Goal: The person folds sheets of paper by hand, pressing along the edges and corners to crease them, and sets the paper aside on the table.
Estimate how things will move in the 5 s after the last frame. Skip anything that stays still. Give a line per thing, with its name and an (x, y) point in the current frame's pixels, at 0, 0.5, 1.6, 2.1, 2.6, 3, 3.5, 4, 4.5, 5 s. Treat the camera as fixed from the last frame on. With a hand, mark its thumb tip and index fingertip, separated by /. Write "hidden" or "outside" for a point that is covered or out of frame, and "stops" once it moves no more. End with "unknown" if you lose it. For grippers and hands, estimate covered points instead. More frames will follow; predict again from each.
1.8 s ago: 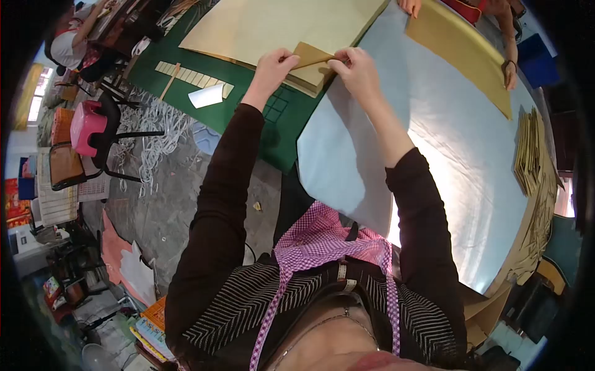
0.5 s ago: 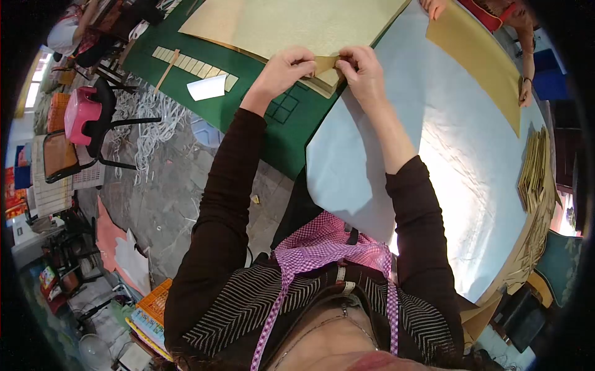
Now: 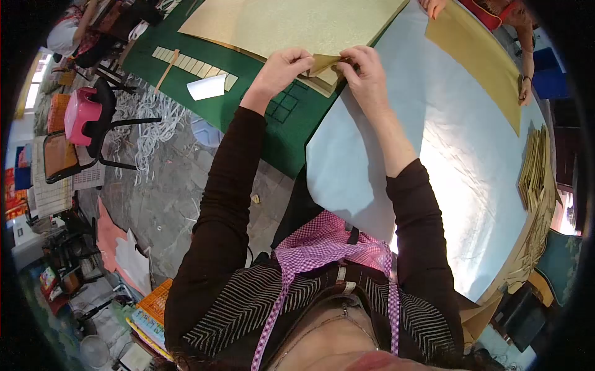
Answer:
left hand: (313, 61)/(311, 66) (311, 53)/(311, 57) (325, 65)/(313, 64) (333, 52)/(323, 64) (331, 56)/(322, 68) (331, 59)/(323, 69) (332, 58)/(327, 68) (328, 63)/(323, 70) (319, 59)/(322, 58) (323, 72)/(324, 70)
right hand: (341, 64)/(342, 55) (343, 70)/(339, 64) (340, 72)/(341, 67) (340, 76)/(340, 70) stops

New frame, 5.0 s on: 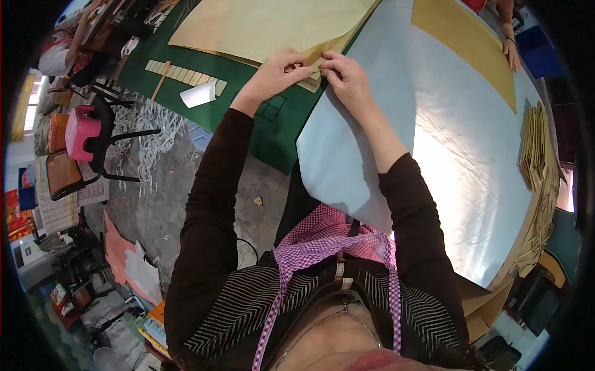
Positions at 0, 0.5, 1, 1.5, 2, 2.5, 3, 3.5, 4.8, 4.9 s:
left hand: (305, 68)/(307, 66) (307, 56)/(299, 57) (310, 59)/(296, 59) (307, 58)/(296, 59) (302, 58)/(297, 60) (298, 57)/(297, 54) stops

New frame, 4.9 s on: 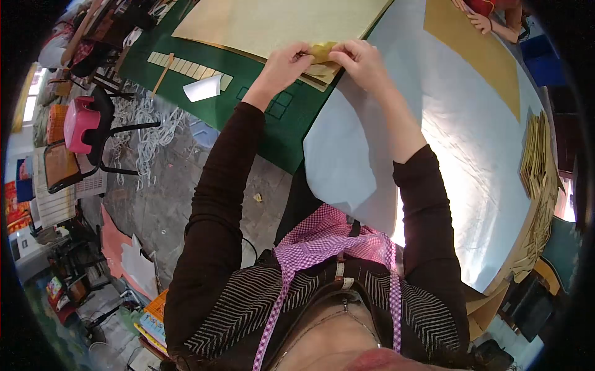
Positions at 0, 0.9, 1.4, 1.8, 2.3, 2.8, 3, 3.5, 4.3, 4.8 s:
large gold paper sheet: (279, 19) (287, 12) (285, 11) (287, 9) (293, 3) (274, 2) (275, 4) outside outside (393, 65)
left hand: (312, 59)/(310, 53) (314, 59)/(321, 51) (315, 57)/(312, 35) (314, 62)/(307, 33) (315, 63)/(307, 31) (317, 62)/(307, 31) (312, 58)/(311, 44) (305, 48)/(300, 34) (293, 56)/(291, 36) (290, 51)/(286, 32)
right hand: (331, 54)/(338, 51) (327, 54)/(330, 51) (326, 51)/(329, 46) (326, 54)/(324, 43) (328, 56)/(324, 53) (325, 55)/(320, 52) (326, 53)/(323, 48) (339, 28)/(334, 25) (436, 25)/(430, 21) (505, 189)/(503, 180)

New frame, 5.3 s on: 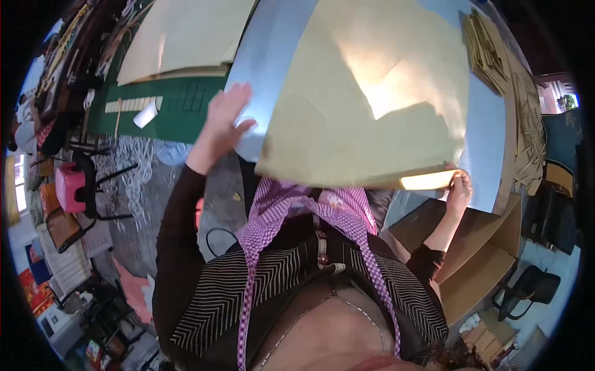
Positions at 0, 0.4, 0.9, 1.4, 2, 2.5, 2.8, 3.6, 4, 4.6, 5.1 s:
large gold paper sheet: (372, 97) (361, 106) (392, 114) (396, 113) (393, 112) (408, 117) (416, 116) (378, 108) (364, 100) (395, 104) (389, 111)
left hand: (254, 120)/(248, 92) (268, 172)/(266, 146) (262, 124)/(267, 126) (250, 119)/(254, 118) (380, 142)/(390, 118) (445, 183)/(443, 180) (444, 183)/(445, 182) (442, 194)/(439, 189) (429, 188)/(425, 183) (309, 156)/(308, 154) (290, 197)/(297, 193)
right hand: (456, 174)/(453, 171) (464, 175)/(462, 171) (466, 179)/(464, 173) (467, 180)/(466, 174) (478, 181)/(474, 175) (475, 184)/(469, 180) (475, 198)/(476, 179) (462, 199)/(462, 189) (460, 198)/(459, 195) (466, 201)/(466, 200) (454, 217)/(453, 209)

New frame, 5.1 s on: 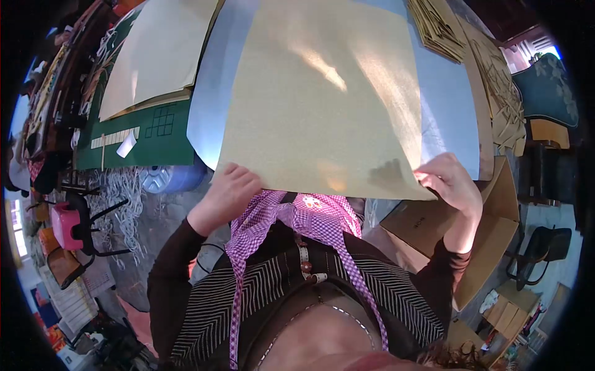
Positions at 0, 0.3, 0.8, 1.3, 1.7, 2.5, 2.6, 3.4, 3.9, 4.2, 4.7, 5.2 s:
large gold paper sheet: (325, 93) (326, 89) (323, 76) (317, 62) (311, 72) (339, 127) (339, 122) (353, 118) (332, 115) (317, 95) (322, 90) (332, 127)
left hand: (252, 193)/(258, 188) (257, 201)/(262, 195) (252, 202)/(258, 189) (249, 202)/(254, 185) (243, 204)/(249, 190) (255, 204)/(258, 196) (253, 199)/(255, 195) (254, 175)/(254, 169) (217, 155)/(217, 154) (213, 138)/(216, 136) (202, 151)/(207, 150) (179, 189)/(184, 187)
right hand: (423, 180)/(421, 173) (324, 185)/(306, 167) (379, 51)/(378, 37) (256, 107)/(236, 97) (354, 17)/(355, 10) (444, 185)/(449, 168) (440, 200)/(446, 180) (433, 182)/(429, 177) (457, 168)/(456, 159) (472, 163)/(469, 154) (478, 180)/(473, 177) (478, 220)/(471, 209)

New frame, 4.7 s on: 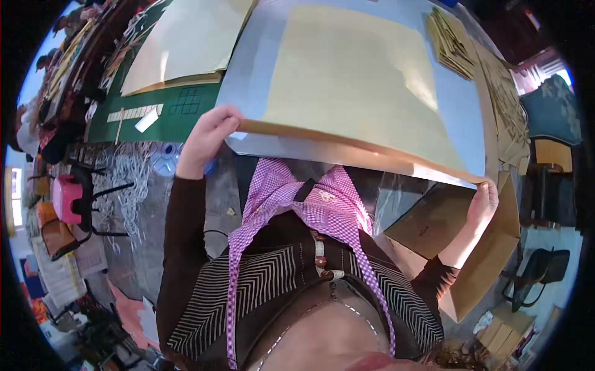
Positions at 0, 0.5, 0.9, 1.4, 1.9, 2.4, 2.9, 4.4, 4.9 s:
large gold paper sheet: (353, 83) (365, 110) (358, 109) (353, 113) (356, 96) (353, 93) (359, 90) (340, 90) (344, 93)
left hand: (236, 122)/(240, 123) (210, 153)/(213, 152) (192, 158)/(197, 157) (184, 149)/(190, 147) (258, 27)/(261, 33) (282, 32)/(281, 38) (284, 32)/(283, 39) (281, 36)/(276, 39) (283, 35)/(276, 35)
right hand: (484, 183)/(480, 180) (485, 214)/(479, 205) (488, 213)/(481, 204) (501, 205)/(496, 193) (477, 94)/(471, 93) (435, 68)/(433, 73) (434, 68)/(432, 71) (427, 67)/(430, 71) (427, 67)/(431, 70)

